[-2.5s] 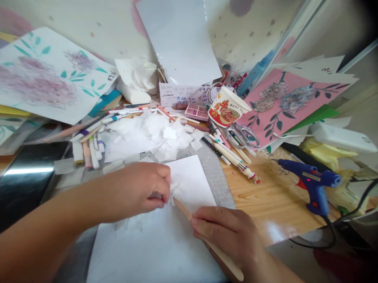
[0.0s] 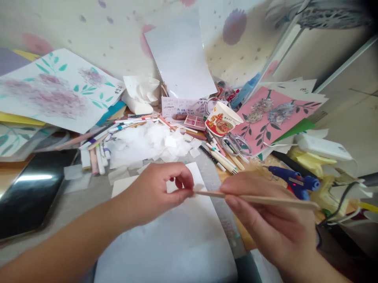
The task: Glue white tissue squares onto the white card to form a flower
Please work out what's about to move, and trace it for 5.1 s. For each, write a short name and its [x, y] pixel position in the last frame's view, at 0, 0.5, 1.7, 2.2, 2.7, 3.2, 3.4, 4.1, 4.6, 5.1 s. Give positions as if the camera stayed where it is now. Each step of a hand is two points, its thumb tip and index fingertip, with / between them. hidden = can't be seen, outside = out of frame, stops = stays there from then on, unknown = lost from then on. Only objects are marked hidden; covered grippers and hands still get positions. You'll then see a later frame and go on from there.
wooden craft stick: [255, 200] [225, 210] [230, 210] [226, 213] [221, 216] [213, 218] [212, 223] [220, 227] [240, 233] [231, 253]
white tissue square: [198, 189] [190, 201] [188, 209] [187, 209] [182, 203] [178, 203] hidden hidden hidden hidden
left hand: [189, 189]/[188, 190] [177, 186]/[178, 193] [180, 202]/[179, 204] [181, 191]/[182, 202] [165, 203]/[161, 214] [161, 205]/[163, 212] [163, 208]/[177, 202] [164, 219]/[178, 211] [185, 208]/[188, 211] [183, 213]/[185, 224]
right hand: [227, 194]/[219, 191] [214, 209]/[207, 210] [218, 208]/[211, 206] [215, 210]/[210, 212] [210, 215]/[204, 213] [204, 222]/[195, 214] [204, 228]/[193, 221] [210, 228]/[203, 220] [231, 232]/[225, 234] [227, 244]/[217, 248]

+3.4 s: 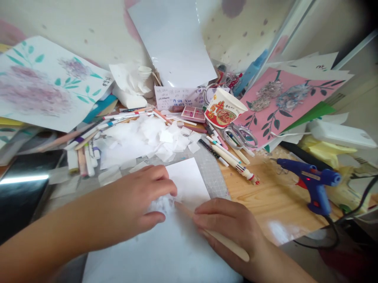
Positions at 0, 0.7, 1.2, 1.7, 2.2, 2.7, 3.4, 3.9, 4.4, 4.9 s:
wooden craft stick: [213, 231] [222, 235] [246, 242] [236, 267] [237, 257] [257, 253] [270, 262] [279, 264] [264, 233] [250, 213]
white tissue square: hidden hidden hidden hidden [185, 217] [191, 218] [189, 210] [190, 211] [188, 212] [187, 199]
left hand: [158, 212]/[174, 204] [159, 224]/[175, 215] [182, 211]/[186, 214] [181, 217]/[182, 229] [174, 209]/[181, 209] [178, 212]/[182, 216] [183, 207]/[184, 219] [184, 212]/[188, 220] [191, 212]/[191, 223] [187, 198]/[186, 204]
right hand: [204, 235]/[190, 230] [211, 235]/[201, 229] [235, 240]/[227, 244] [231, 257]/[219, 261] [233, 250]/[222, 251] [246, 241]/[234, 242] [250, 255]/[241, 250] [252, 253]/[247, 252] [250, 231]/[245, 228] [208, 210]/[200, 205]

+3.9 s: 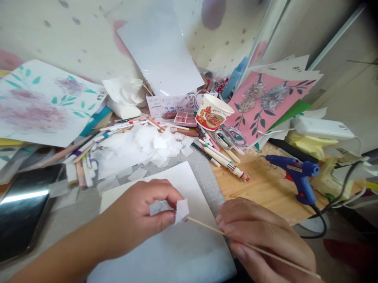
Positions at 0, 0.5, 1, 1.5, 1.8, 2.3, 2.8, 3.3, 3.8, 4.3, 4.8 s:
wooden craft stick: [253, 248] [242, 223] [228, 206] [217, 188] [220, 186] [214, 195] [204, 202] [202, 195] [202, 200] stops
white tissue square: [181, 211] [180, 212] [177, 200] [176, 194] [179, 199] [177, 206] [172, 204] [166, 202] stops
left hand: [176, 212]/[180, 219] [182, 211]/[183, 221] [179, 200]/[178, 205] [170, 189]/[169, 193] [165, 205]/[168, 210] [162, 210]/[157, 224] [155, 214]/[157, 228] [156, 199]/[162, 205] [154, 200]/[162, 207] [152, 208]/[158, 218] [158, 201]/[166, 205]
right hand: [234, 242]/[225, 240] [232, 223]/[226, 220] [193, 207]/[185, 203] [186, 193]/[183, 192] [195, 193]/[193, 194] [192, 204]/[190, 207] [181, 204]/[178, 209] [182, 200]/[182, 202] [182, 200]/[179, 208] stops

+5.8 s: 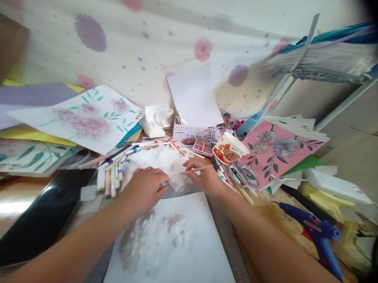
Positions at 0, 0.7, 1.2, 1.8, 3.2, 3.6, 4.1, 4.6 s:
wooden craft stick: [198, 169] [211, 166] [216, 166] [215, 171] [213, 176] [216, 171] [217, 170] [215, 176]
white tissue square: hidden [180, 177] [182, 182] [179, 184] [173, 189] [175, 187] stops
left hand: [164, 186]/[168, 187] [173, 178]/[174, 169] [178, 182]/[176, 186] [177, 181]/[178, 183] [179, 188]/[174, 192] [181, 191]/[181, 186] [177, 181]/[178, 185] [176, 183]/[178, 188]
right hand: [186, 172]/[189, 174] [199, 165]/[201, 169] [206, 167]/[207, 171] [205, 172]/[205, 175] [199, 180]/[198, 181] [203, 174]/[203, 175] [206, 172]/[206, 174] [201, 178]/[201, 180]

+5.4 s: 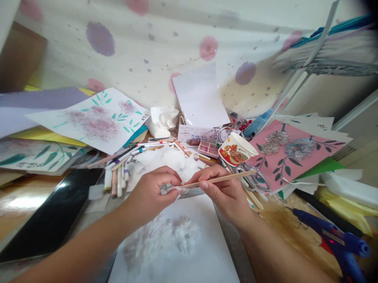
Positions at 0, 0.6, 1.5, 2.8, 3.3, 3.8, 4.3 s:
wooden craft stick: [219, 179] [219, 183] [217, 182] [218, 175] [220, 178] [217, 211] [220, 212]
white tissue square: [180, 189] [181, 190] [181, 191] [186, 190] [200, 201] [193, 228] [195, 228]
left hand: [178, 188]/[181, 192] [181, 188]/[182, 194] [184, 191]/[182, 196] [179, 189]/[183, 196] [188, 213]/[186, 213] [187, 228]/[189, 225] [192, 225]/[193, 226]
right hand: [201, 181]/[201, 185] [199, 184]/[198, 187] [199, 184]/[198, 187] [200, 182]/[200, 186] [208, 186]/[211, 191] [198, 230]/[205, 237] [202, 228]/[206, 236]

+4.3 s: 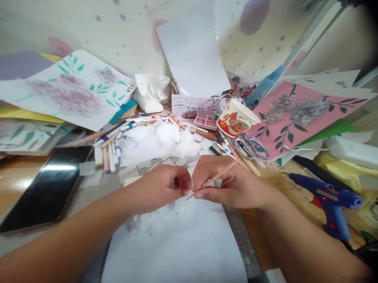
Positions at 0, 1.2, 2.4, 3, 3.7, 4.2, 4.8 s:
wooden craft stick: [213, 179] [231, 140] [210, 163] [198, 177] [199, 174] [215, 152] [214, 138]
white tissue square: [187, 195] [183, 207] [181, 211] [182, 210] [180, 209] [183, 207] hidden
left hand: [187, 193]/[188, 193] [174, 205]/[182, 213] [167, 210]/[178, 217] [168, 211]/[181, 215] [169, 205]/[179, 213] [170, 204]/[178, 211] [165, 210]/[185, 209]
right hand: [193, 195]/[197, 201] [213, 151]/[217, 155] [196, 175]/[200, 178] [182, 195]/[189, 198] [185, 191]/[191, 194] [200, 163]/[204, 167] [205, 149]/[205, 152]

